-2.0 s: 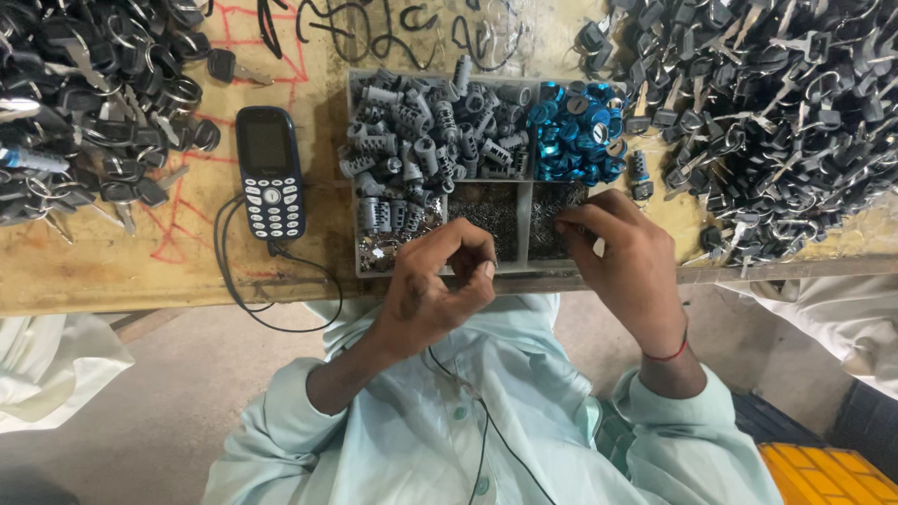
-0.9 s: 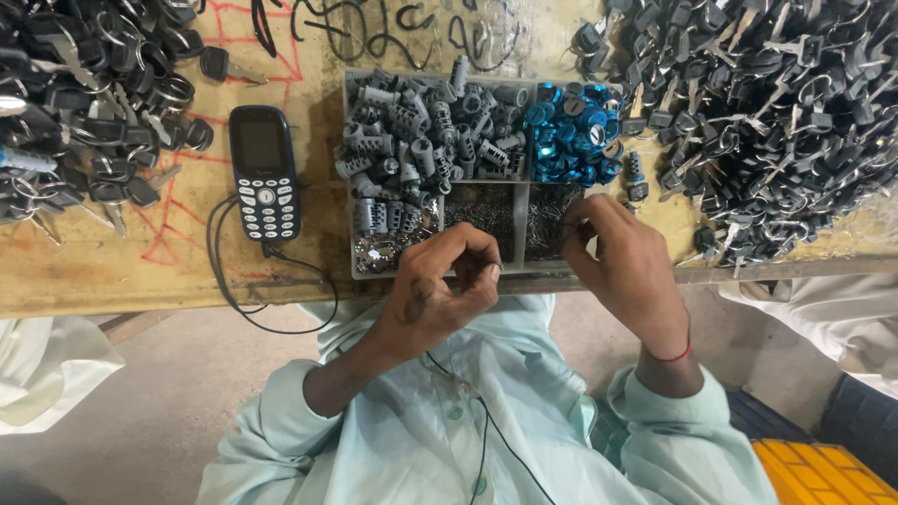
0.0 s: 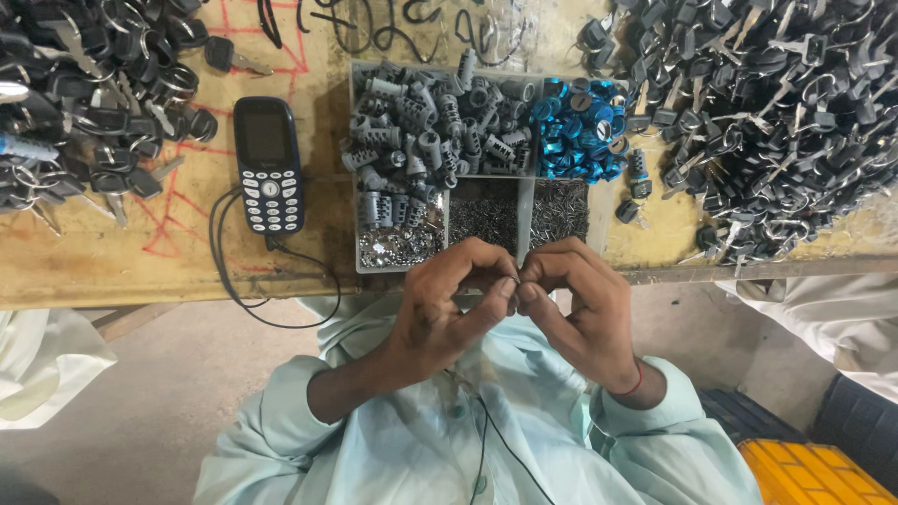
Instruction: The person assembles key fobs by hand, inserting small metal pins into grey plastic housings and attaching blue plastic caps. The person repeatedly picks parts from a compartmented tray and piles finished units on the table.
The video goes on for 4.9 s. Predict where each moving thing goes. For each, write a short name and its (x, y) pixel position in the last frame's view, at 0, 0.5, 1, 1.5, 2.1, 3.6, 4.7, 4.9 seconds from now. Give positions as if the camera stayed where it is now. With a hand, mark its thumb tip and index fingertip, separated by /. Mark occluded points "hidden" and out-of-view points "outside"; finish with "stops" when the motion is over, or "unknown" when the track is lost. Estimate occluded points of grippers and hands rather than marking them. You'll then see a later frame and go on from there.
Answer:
grey plastic lock housing: hidden hidden hidden (520, 265) (510, 272) (500, 278) hidden hidden
blue lock cap: hidden hidden hidden hidden hidden (515, 280) (529, 296) (530, 295)
black keys on a ring with a lock cylinder: (640, 180) (640, 180) (640, 180) (640, 180) (640, 180) (640, 180) (638, 184) (663, 256)
left hand: (506, 285)/(506, 275) (497, 298)/(505, 290) (486, 281)/(496, 275) (493, 273)/(496, 270) (500, 278)/(490, 278) (483, 300)/(489, 289) (510, 296)/(530, 276) (524, 296)/(534, 279)
right hand: (523, 286)/(527, 277) (511, 292)/(520, 281) (505, 153)/(508, 126) (535, 259)/(518, 240) (536, 276)/(515, 256) (537, 280)/(530, 267) (625, 220)/(651, 199) (660, 258)/(686, 244)

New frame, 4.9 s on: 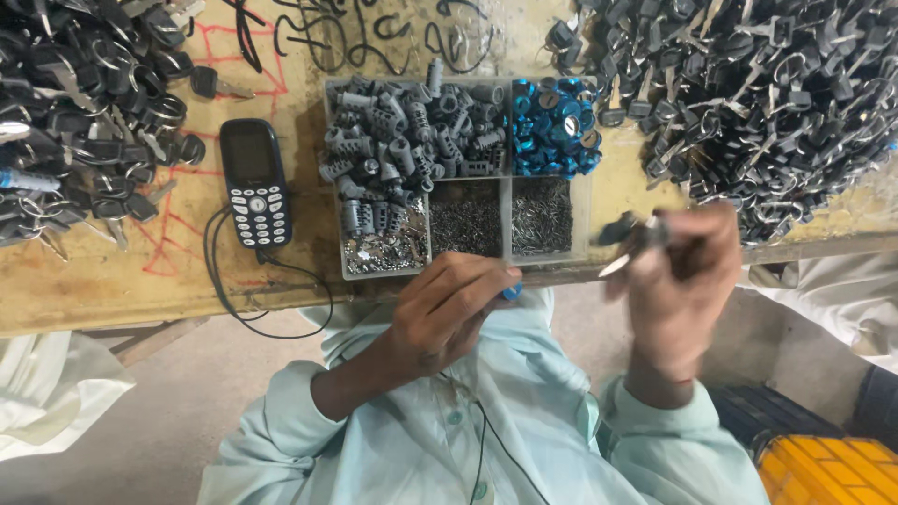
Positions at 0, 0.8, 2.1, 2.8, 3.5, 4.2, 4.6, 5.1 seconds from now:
grey plastic lock housing: hidden hidden (468, 270) (468, 275) (534, 225) (605, 171) stops
blue lock cap: (511, 290) (499, 286) (482, 270) (483, 277) hidden hidden hidden hidden
black keys on a ring with a lock cylinder: (638, 243) (516, 261) hidden hidden hidden hidden hidden hidden
black-headed keys on a ring: hidden hidden hidden (663, 147) (515, 288) (614, 183) stops
left hand: (507, 292)/(511, 273) (496, 299)/(498, 267) (473, 282)/(482, 258) (463, 284)/(484, 259) (500, 318)/(513, 269) (395, 274)/(400, 257) (394, 273)/(398, 252) (459, 258)/(466, 229)
right hand: (640, 246)/(666, 230) (535, 293)/(541, 252) (648, 141)/(657, 126) (654, 148)/(677, 144) (557, 274)/(562, 210) (473, 250)/(481, 239) (480, 242)/(481, 227) (505, 242)/(503, 240)

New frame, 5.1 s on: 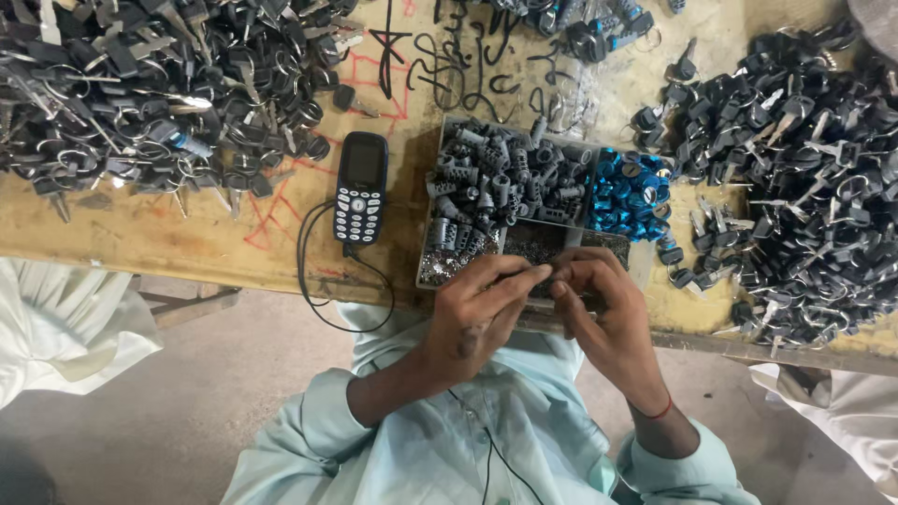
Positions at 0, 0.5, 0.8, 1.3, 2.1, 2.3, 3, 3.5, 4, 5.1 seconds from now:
left hand: (527, 289)/(543, 264) (540, 293)/(545, 274) (532, 302)/(551, 281) (546, 304)/(551, 292) (532, 287)/(532, 283) (527, 278)/(527, 271) (549, 300)/(549, 290) (544, 305)/(548, 295) (526, 334)/(530, 325) (531, 319)/(536, 315)
right hand: (563, 286)/(562, 284) (562, 280)/(562, 281) (563, 286)/(565, 285) (560, 302)/(573, 280) (547, 281)/(547, 265) (594, 284)/(603, 274) (597, 297)/(598, 287) (565, 311)/(569, 304) (540, 335)/(553, 325) (563, 312)/(561, 282)

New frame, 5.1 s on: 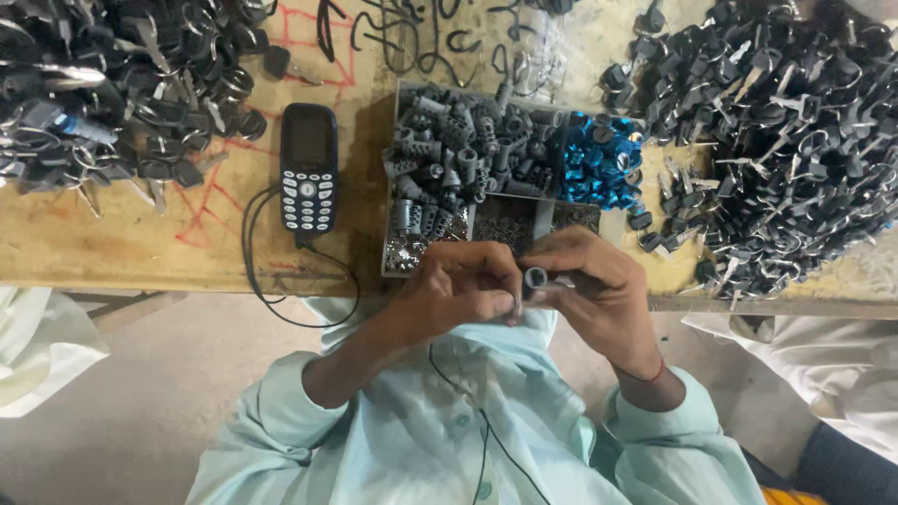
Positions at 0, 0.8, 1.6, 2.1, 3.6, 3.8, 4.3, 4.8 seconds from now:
grey plastic lock housing: (637, 209) (637, 209) (637, 209) (637, 209) (492, 246) (544, 248) (541, 302) hidden
blue lock cap: hidden hidden hidden hidden (505, 252) (514, 266) (543, 313) hidden
black-headed keys on a ring: (640, 222) (640, 222) (640, 222) (640, 222) (539, 279) (544, 292) (564, 344) hidden
grey plastic lock housing: (535, 279) (523, 283) (529, 286) (528, 294) (513, 298) (512, 311) (596, 401) hidden
blue lock cap: hidden hidden (627, 173) (538, 293) (531, 299) (529, 313) (587, 383) hidden
left hand: (508, 302)/(512, 297) (512, 294)/(499, 294) (523, 296)/(530, 283) (513, 317)/(514, 312) (520, 307)/(530, 282) (521, 322)/(529, 295) (507, 343)/(510, 337) (438, 274)/(434, 263)
right hand: (539, 290)/(537, 260) (538, 281)/(534, 267) (629, 170)/(639, 168) (550, 302)/(555, 284) (518, 328)/(563, 276) (513, 326)/(561, 285) (575, 433)/(537, 346) (516, 263)/(518, 250)

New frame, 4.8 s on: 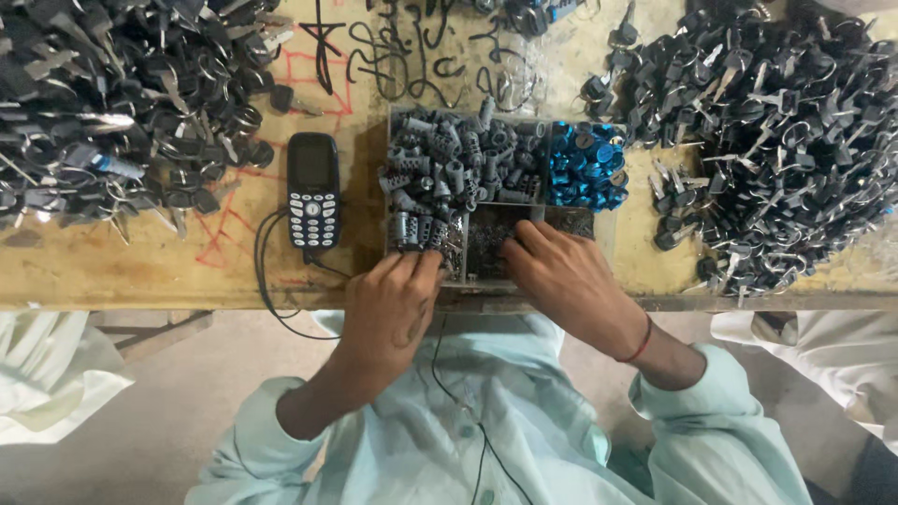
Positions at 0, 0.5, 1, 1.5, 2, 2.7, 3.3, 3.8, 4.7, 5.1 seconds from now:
left hand: (437, 283)/(433, 273) (433, 279)/(432, 272) (499, 280)/(501, 269) (502, 288)/(512, 269) (498, 293)/(498, 279) (515, 291)/(515, 281) (522, 299)/(522, 285) (503, 301)/(504, 299) stops
right hand: (512, 269)/(513, 256) (510, 265)/(516, 255) (521, 288)/(518, 286) (527, 284)/(523, 281) (544, 276)/(548, 259) (566, 278)/(570, 270) (538, 299)/(549, 287) (519, 169)/(517, 142) (539, 286)/(515, 259) (548, 304)/(523, 273)

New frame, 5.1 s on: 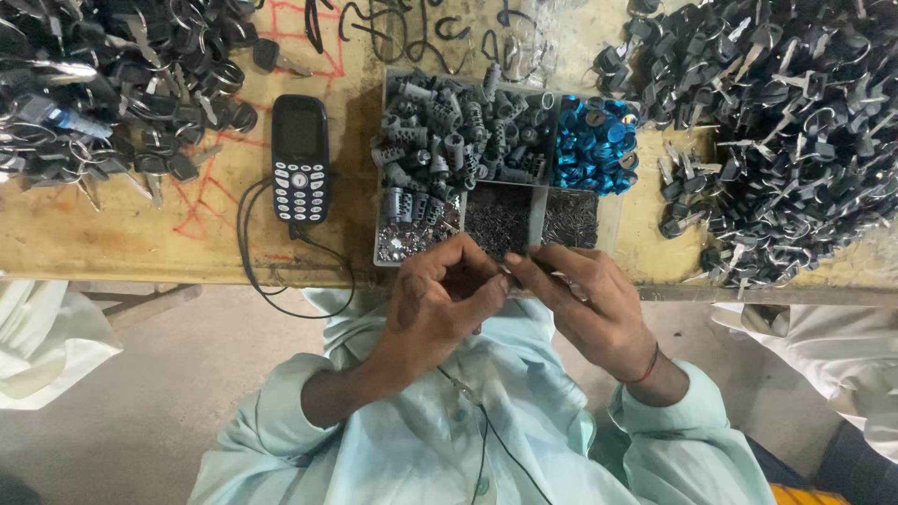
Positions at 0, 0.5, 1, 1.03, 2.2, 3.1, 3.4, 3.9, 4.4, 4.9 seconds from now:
grey plastic lock housing: (509, 274) (506, 275) hidden hidden (485, 263) (486, 252) stops
blue lock cap: hidden hidden (570, 104) (568, 104) (499, 263) (502, 253) stops
left hand: (506, 286)/(495, 286) (500, 288)/(506, 267) (504, 286)/(512, 272) (503, 284)/(510, 269) (486, 272)/(495, 248) (491, 266)/(499, 239) stops
right hand: (546, 290)/(522, 259) (584, 174)/(587, 161) (568, 125)/(578, 108) (571, 125)/(580, 108) (556, 208)/(552, 201) (572, 131)/(552, 129) (575, 136)/(542, 129) (564, 137)/(554, 143) (586, 125)/(566, 117) (548, 134)/(557, 121)

